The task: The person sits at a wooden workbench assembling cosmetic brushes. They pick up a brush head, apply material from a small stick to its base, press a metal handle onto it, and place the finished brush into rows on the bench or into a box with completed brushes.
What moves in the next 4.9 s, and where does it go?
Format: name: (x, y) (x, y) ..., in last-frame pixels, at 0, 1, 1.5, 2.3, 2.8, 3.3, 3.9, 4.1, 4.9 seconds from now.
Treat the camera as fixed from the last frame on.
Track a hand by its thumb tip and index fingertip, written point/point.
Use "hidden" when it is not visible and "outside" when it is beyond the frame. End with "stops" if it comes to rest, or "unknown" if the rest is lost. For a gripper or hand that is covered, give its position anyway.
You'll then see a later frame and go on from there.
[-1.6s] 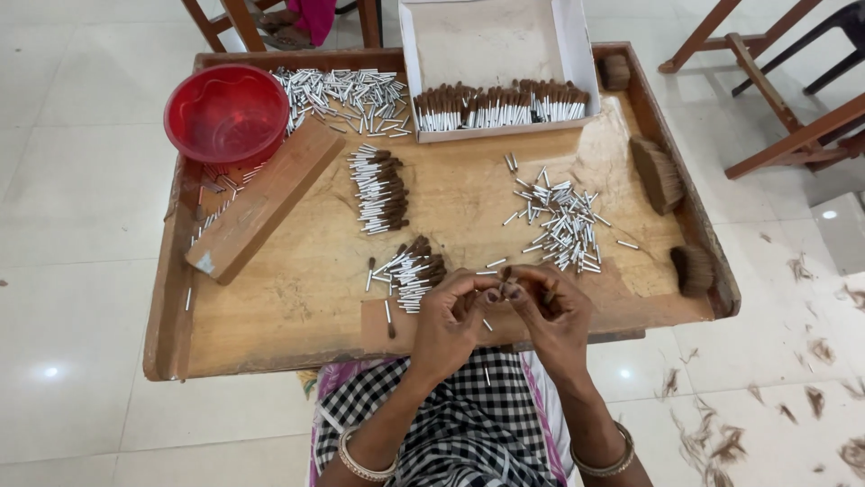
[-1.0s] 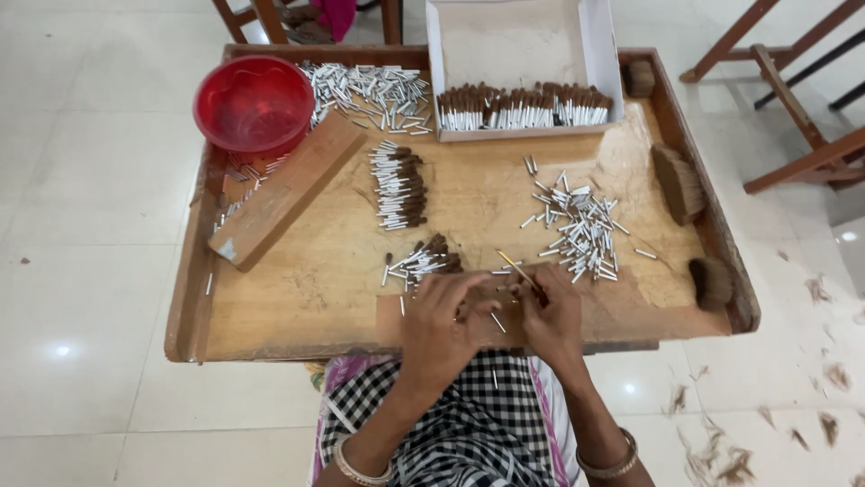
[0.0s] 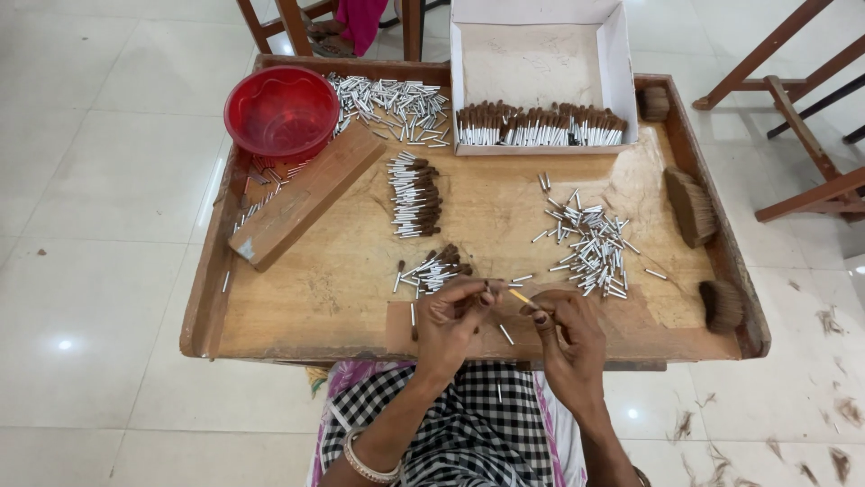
thin yellow-tipped stick: (530, 303) (523, 322) (526, 324) (556, 309) (535, 293) (516, 278) (538, 310) (528, 316) (530, 319)
metal ferrule brush head: (488, 287) (459, 275) hidden hidden hidden hidden hidden hidden hidden
metal ferrule brush head: (506, 334) (506, 334) (502, 322) (495, 302) (503, 307) (443, 273) hidden hidden hidden
metal ferrule brush head: (514, 285) (514, 285) (514, 285) (514, 285) (514, 285) (514, 285) (485, 291) (483, 296) (480, 302)
left hand: (492, 296)/(497, 284) (448, 288)/(457, 275) (507, 331)/(514, 314) (490, 309)/(492, 298) (504, 324)/(509, 310) (432, 287)/(449, 269) (497, 300)/(496, 294) (496, 302)/(493, 299) (496, 311)/(494, 308)
right hand: (534, 313)/(532, 303) (531, 332)/(519, 316) (542, 324)/(537, 306) (536, 313)/(533, 302) (539, 313)/(529, 298) (528, 292)/(519, 277) (552, 321)/(546, 309) (551, 327)/(541, 313) (556, 332)/(540, 316)

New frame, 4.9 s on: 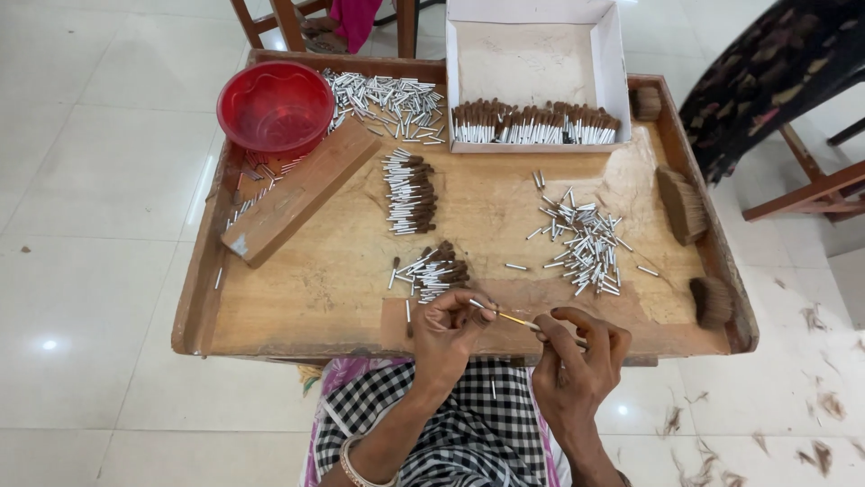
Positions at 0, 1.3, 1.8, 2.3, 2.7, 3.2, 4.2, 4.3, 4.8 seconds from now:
thin yellow-tipped stick: (528, 323) hidden (522, 279) (525, 300) (521, 315) (528, 280) (540, 222) (543, 225) (535, 292)
metal ferrule brush head: (480, 306) (494, 306) (448, 280) hidden hidden hidden hidden hidden hidden
metal ferrule brush head: (516, 266) (516, 266) (516, 266) (509, 307) (477, 299) (509, 306) (460, 272) hidden hidden
left hand: (495, 315)/(493, 312) (498, 324)/(501, 313) (453, 295)/(458, 278) (492, 300)/(494, 297) (480, 302)/(481, 297) (497, 317)/(502, 304) (449, 285)/(454, 271) (443, 284)/(448, 271) (499, 304)/(499, 298)
right hand: (554, 336)/(539, 321) (530, 316)/(519, 302) (527, 291)/(522, 275) (527, 313)/(529, 288) (543, 325)/(532, 311) (524, 318)/(523, 305) (539, 237)/(551, 236) (542, 238)/(558, 222) (517, 306)/(512, 294)

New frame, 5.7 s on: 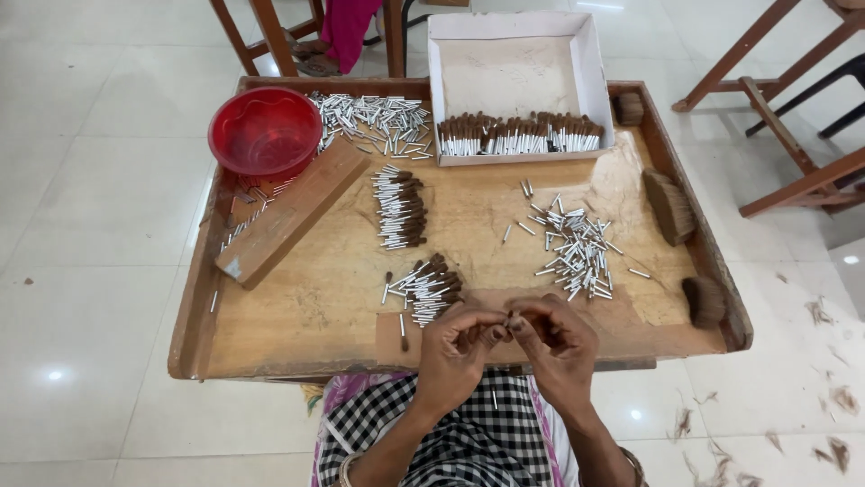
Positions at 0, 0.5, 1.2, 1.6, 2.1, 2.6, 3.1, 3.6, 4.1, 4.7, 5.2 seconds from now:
thin yellow-tipped stick: (522, 322) (529, 328) (529, 285) (531, 308) (520, 318) (568, 322) (511, 345) (520, 324) (530, 303) (515, 324) (522, 328)
metal ferrule brush head: hidden hidden hidden (482, 297) (482, 302) (507, 315) (485, 306) hidden hidden hidden hidden
metal ferrule brush head: hidden hidden hidden hidden hidden hidden hidden hidden (524, 308) (474, 309) (509, 327)
left hand: (502, 329)/(506, 320) (498, 324)/(504, 325) (480, 311)/(489, 291) (493, 305)/(492, 298) (496, 309)/(497, 301) (503, 330)/(509, 317) (488, 318)/(500, 320) (488, 336)/(499, 326) (496, 315)/(503, 296) (487, 318)/(486, 311) (501, 337)/(508, 326)
right hand: (516, 323)/(517, 302) (519, 330)/(510, 316) (550, 298)/(535, 280) (549, 316)/(539, 303) (535, 325)/(528, 317) (521, 315)/(514, 314) (515, 334)/(512, 333) (520, 316)/(515, 321) (549, 307)/(545, 295) (542, 339)/(528, 321) (523, 326)/(519, 308)

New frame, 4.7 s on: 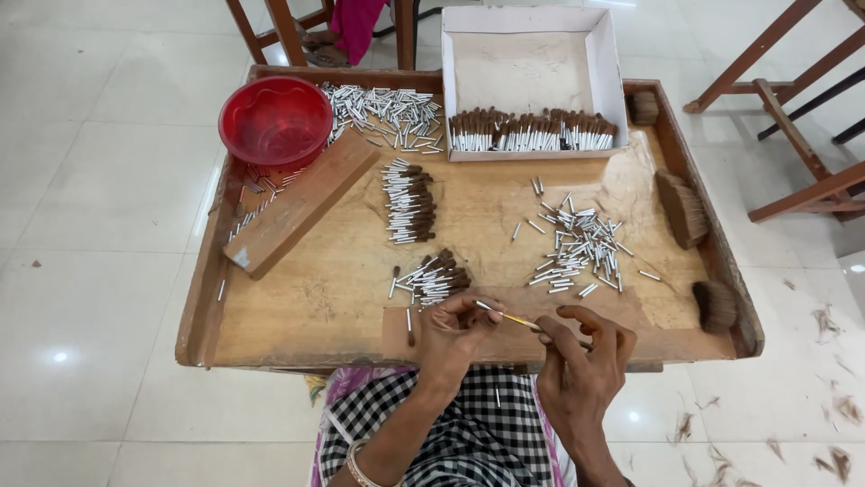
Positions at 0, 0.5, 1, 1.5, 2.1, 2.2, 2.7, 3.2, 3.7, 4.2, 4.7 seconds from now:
thin yellow-tipped stick: (528, 323) (535, 328) (541, 333) (538, 328) (535, 322) (530, 323) (529, 329) (528, 334) (555, 326) (582, 319) (544, 323)
metal ferrule brush head: (487, 307) (521, 326) (512, 321) hidden hidden hidden hidden hidden hidden hidden hidden
metal ferrule brush head: hidden hidden hidden hidden (486, 302) (487, 304) (486, 313) (487, 318) (513, 325) (508, 319) (482, 298)
left hand: (499, 317)/(499, 310) (514, 336)/(521, 325) (513, 331)/(518, 328) (461, 299)/(472, 280) (494, 310)/(494, 302) (495, 311)/(495, 305) (496, 317)/(495, 311) (497, 326)/(498, 316) (510, 336)/(511, 327) (514, 333)/(515, 328) (484, 311)/(475, 300)
right hand: (555, 340)/(542, 322) (536, 326)/(533, 308) (521, 334)/(519, 325) (580, 296)/(574, 279) (556, 332)/(547, 318) (556, 334)/(544, 323) (547, 337)/(536, 329) (551, 343)/(537, 329) (521, 332)/(522, 314) (543, 320)/(532, 314) (551, 316)/(546, 309)

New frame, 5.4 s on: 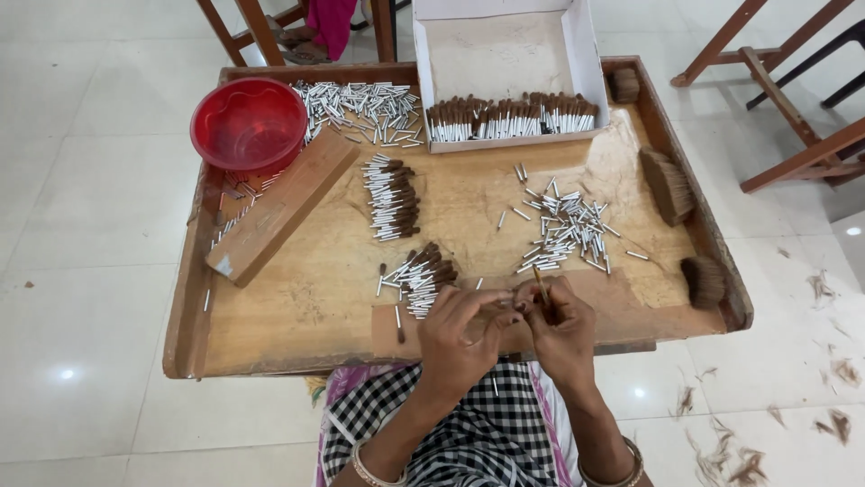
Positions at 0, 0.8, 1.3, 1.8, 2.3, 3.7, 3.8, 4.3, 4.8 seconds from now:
thin yellow-tipped stick: (542, 288) (508, 310) (564, 326) (523, 336) (493, 285) hidden hidden (516, 336) (538, 255)
metal ferrule brush head: (514, 303) (474, 299) (494, 315) (478, 309) hidden hidden hidden hidden hidden
metal ferrule brush head: (478, 284) (478, 284) (478, 284) (478, 284) hidden (488, 308) (490, 319) (483, 312) hidden
left hand: (514, 314)/(500, 296) (480, 300)/(478, 297) (490, 328)/(496, 314) (480, 320)/(483, 316) (475, 307)/(465, 287) (479, 321)/(484, 310) (487, 333)/(492, 323) (488, 323)/(490, 325) (445, 298)/(455, 278)
right hand: (516, 301)/(519, 298) (529, 315)/(517, 304) (502, 316)/(500, 313) (495, 325)/(497, 326) (491, 301)/(487, 292) (509, 319)/(505, 303) (496, 319)/(493, 312) (488, 328)/(491, 321) (560, 275)/(556, 260)

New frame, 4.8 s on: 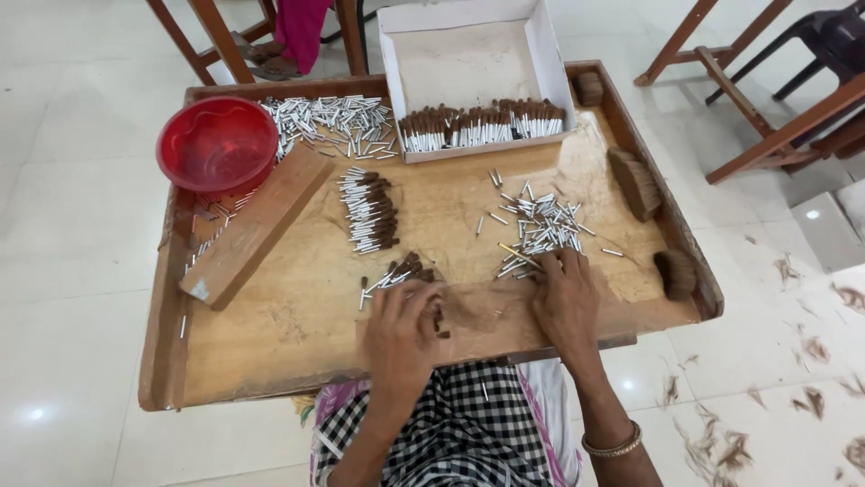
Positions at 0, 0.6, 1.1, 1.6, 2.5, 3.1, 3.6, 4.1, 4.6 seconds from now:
thin yellow-tipped stick: (522, 257) (515, 294) (497, 315) (505, 299) (517, 273) (496, 311) (490, 319) (559, 332) (481, 351)
metal ferrule brush head: hidden (472, 295) (463, 306) (486, 324) (409, 288) hidden hidden hidden hidden
metal ferrule brush head: hidden hidden hidden hidden hidden (448, 304) (456, 311) (488, 326) (445, 325)
left hand: (433, 306)/(441, 285) (478, 297)/(477, 292) (472, 306)/(470, 303) (481, 335)/(484, 325) (402, 317)/(415, 285) (455, 308)/(455, 300) (460, 314)/(464, 305) (481, 343)/(491, 326) (449, 325)/(457, 325)
right hand: (545, 275)/(540, 261) (520, 307)/(514, 293) (517, 323)/(503, 311) (494, 322)/(495, 318) (526, 293)/(524, 279) (508, 320)/(504, 305) (511, 326)/(500, 314) (498, 324)/(495, 319) (485, 331)/(478, 329)

